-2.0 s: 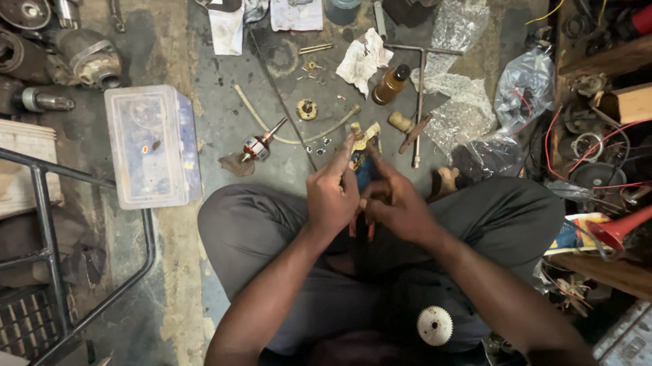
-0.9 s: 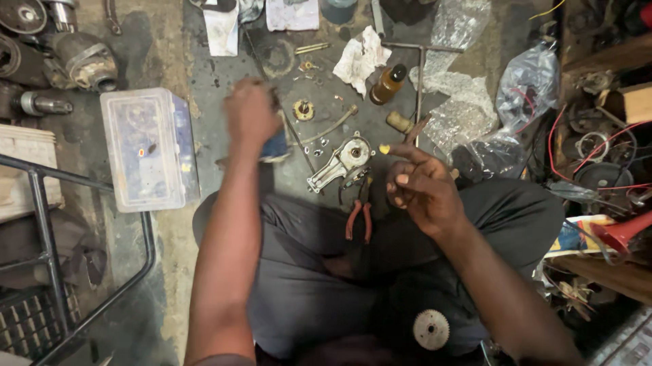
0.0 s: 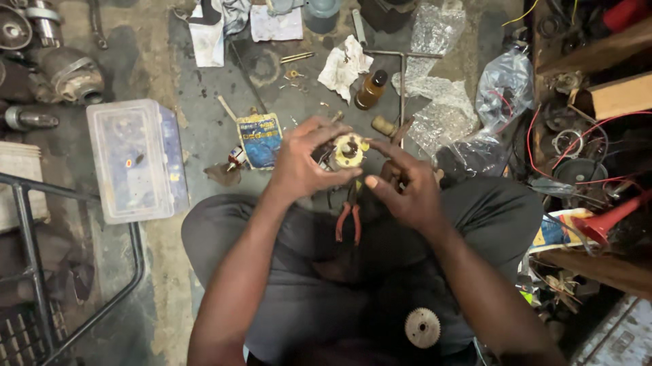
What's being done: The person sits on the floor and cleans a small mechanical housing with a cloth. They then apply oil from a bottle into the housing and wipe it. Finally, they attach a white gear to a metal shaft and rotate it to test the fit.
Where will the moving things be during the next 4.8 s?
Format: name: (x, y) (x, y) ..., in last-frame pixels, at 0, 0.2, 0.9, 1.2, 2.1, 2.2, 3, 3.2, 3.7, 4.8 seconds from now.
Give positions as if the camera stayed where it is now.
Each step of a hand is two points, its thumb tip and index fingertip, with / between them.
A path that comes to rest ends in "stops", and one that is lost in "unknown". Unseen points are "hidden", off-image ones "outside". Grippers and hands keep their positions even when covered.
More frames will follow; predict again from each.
metal shaft with round plate: (347, 150) (351, 154) (352, 156) (356, 172) (355, 198) (355, 196) (357, 187) (362, 196) (359, 197) (362, 192)
black cloth: (418, 300) (418, 300) (418, 300) (418, 300) (418, 300) (418, 300) (418, 300) (418, 300) (418, 300) (415, 324)
left hand: (355, 171)/(348, 128) (358, 171)/(353, 129) (356, 175)/(352, 132) (355, 192)/(366, 148) (355, 228)/(374, 178) (353, 226)/(371, 176) (365, 213)/(365, 163) (366, 225)/(373, 171) (369, 226)/(369, 172) (363, 219)/(365, 170)
right hand: (369, 180)/(371, 144) (366, 186)/(371, 145) (363, 185)/(377, 153) (369, 203)/(374, 158) (395, 232)/(391, 192) (402, 244)/(398, 195) (381, 248)/(391, 196) (381, 240)/(393, 182) (368, 259)/(385, 192) (416, 316)/(395, 297)

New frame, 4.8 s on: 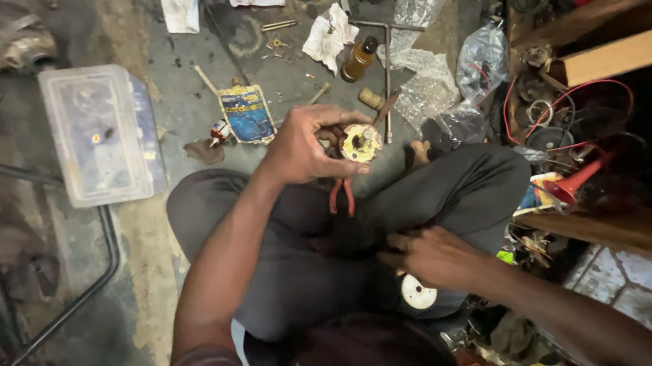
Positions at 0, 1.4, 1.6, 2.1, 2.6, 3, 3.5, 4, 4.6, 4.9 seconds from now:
metal shaft with round plate: (360, 142) (336, 154) (338, 155) (340, 154) (343, 164) (357, 233) (390, 182) (415, 151) (437, 141) (445, 144)
white plastic gear: (419, 291) (411, 315) (407, 308) stops
black cloth: (407, 280) (393, 301) (393, 290) (398, 294) (392, 292) (390, 295) (390, 295) (390, 295) (390, 295) hidden
silver metal gear housing: hidden (336, 125) (336, 125) (336, 125) (336, 125) (336, 125) (336, 125) (325, 134) (311, 147) (311, 147)
left hand: (360, 172)/(360, 123) (341, 179)/(337, 134) (343, 179)/(339, 136) (343, 177)/(341, 137) (346, 189)/(345, 146) (363, 257)/(363, 210) (336, 194)/(328, 135) (308, 163)/(303, 133) (350, 239)/(358, 211) (373, 320)/(385, 306)
right hand: (407, 272)/(385, 258) (412, 297)/(388, 281) (403, 284)/(383, 258) (404, 316)/(384, 295) (404, 306)/(378, 290) (369, 233)/(337, 217) (415, 184)/(375, 171) (440, 156)/(409, 138) (464, 152)/(441, 137) (473, 154)/(439, 136)

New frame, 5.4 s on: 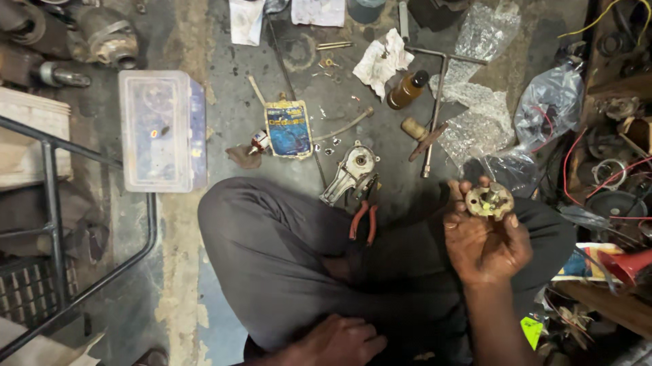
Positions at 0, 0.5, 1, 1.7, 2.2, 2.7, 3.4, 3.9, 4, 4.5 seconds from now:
blue grease pouch: (288, 129) (291, 126) (288, 119) (278, 119) (281, 104) (293, 103) (310, 101) stops
metal shaft with round plate: (489, 201) (488, 197) (559, 208) outside (651, 232) outside outside outside outside (651, 219)
silver metal gear housing: (351, 172) (351, 172) (351, 172) (351, 172) (351, 172) (351, 172) (359, 169) (339, 160) stops
left hand: (368, 352)/(372, 346) (298, 146)/(300, 132) (266, 145)/(265, 141) (249, 139)/(245, 129) (264, 125)/(263, 108) (216, 52)/(208, 25) (351, 193)/(368, 143) (340, 153)/(351, 127) (354, 131)/(366, 110) (356, 99)/(356, 80)
right hand: (515, 219)/(484, 184) (514, 215)/(485, 185) (583, 234)/(557, 196) outside outside/(637, 225) (634, 284)/(622, 230) outside outside outside/(651, 214) outside/(647, 207)

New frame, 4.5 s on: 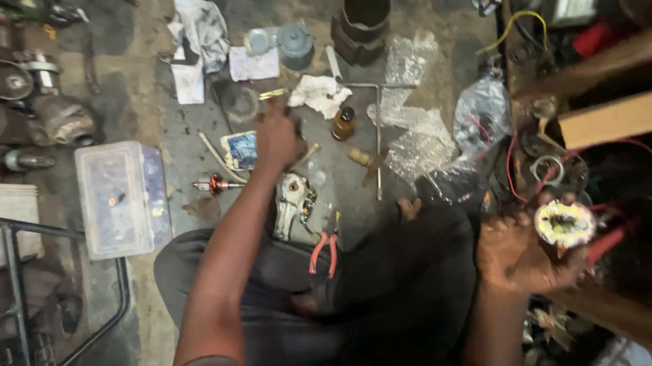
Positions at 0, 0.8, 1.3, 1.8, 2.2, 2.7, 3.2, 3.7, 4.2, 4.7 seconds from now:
metal shaft with round plate: (563, 224) (569, 231) (563, 220) (563, 215) (410, 209) (346, 171) (349, 195) stops
bubble wrap sheet: (420, 144) (420, 144) (419, 165) (376, 195) stops
left hand: (300, 143)/(296, 126) (395, 174)/(407, 159) (405, 181)/(411, 181) (324, 241)/(339, 220) (234, 301)/(198, 276) (233, 314)/(185, 289) (231, 315)/(190, 293) (296, 337)/(293, 310) outside outside
right hand: (590, 253)/(560, 212) (593, 260)/(568, 217) (590, 250)/(562, 208) (588, 246)/(563, 205) (418, 222)/(415, 186) (344, 185)/(344, 174) (330, 222)/(333, 191) outside outside outside

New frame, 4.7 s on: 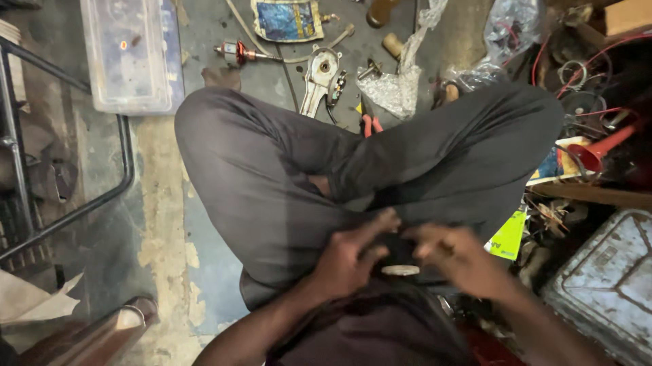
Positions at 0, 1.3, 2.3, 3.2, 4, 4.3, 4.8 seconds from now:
metal shaft with round plate: (370, 70) (370, 70) (370, 70) (370, 70) (370, 70) (370, 70) (370, 51)
white plastic gear: (400, 270) (400, 270) hidden (400, 233) (473, 30) (471, 13) (447, 11)
black cloth: (397, 249) (393, 238) (395, 261) (370, 207) (421, 225) (399, 214) (399, 214)
left hand: (390, 248)/(391, 213) (370, 238)/(375, 211) (386, 274)/(394, 225) (384, 214)/(371, 186) (421, 250)/(434, 192) (379, 79)/(376, 53) (370, 71)/(370, 44)
right hand: (420, 246)/(408, 239) (418, 250)/(423, 238) (437, 282)/(424, 273) (413, 253)/(424, 203) (459, 54)/outside (452, 24)/outside (434, 25)/outside

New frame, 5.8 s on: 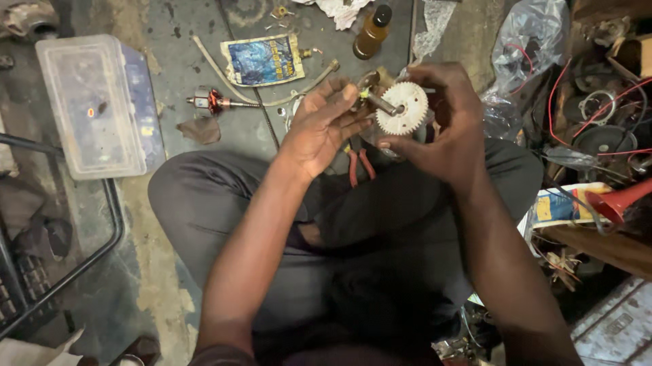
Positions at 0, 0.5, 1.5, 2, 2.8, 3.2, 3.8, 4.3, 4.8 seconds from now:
metal shaft with round plate: (373, 96) (382, 100) (377, 95) (379, 98) (395, 111) (395, 110) (398, 119) (393, 128) (389, 134)
white plastic gear: (401, 109) (409, 111) (403, 106) (403, 104) (396, 111) (400, 110) (400, 121) (399, 130) (392, 137)
left hand: (348, 94)/(349, 86) (371, 124)/(345, 90) (356, 109)/(347, 77) (366, 112)/(347, 82) (378, 124)/(377, 81) (385, 132)/(387, 83) (384, 135)/(393, 91) (384, 141)/(387, 93) (388, 147)/(384, 94)
right hand: (379, 143)/(415, 73) (402, 147)/(414, 78) (388, 136)/(417, 70) (389, 132)/(409, 70) (376, 142)/(407, 77) (383, 143)/(410, 80) (386, 144)/(412, 91) (384, 147)/(409, 103) (386, 153)/(408, 110)

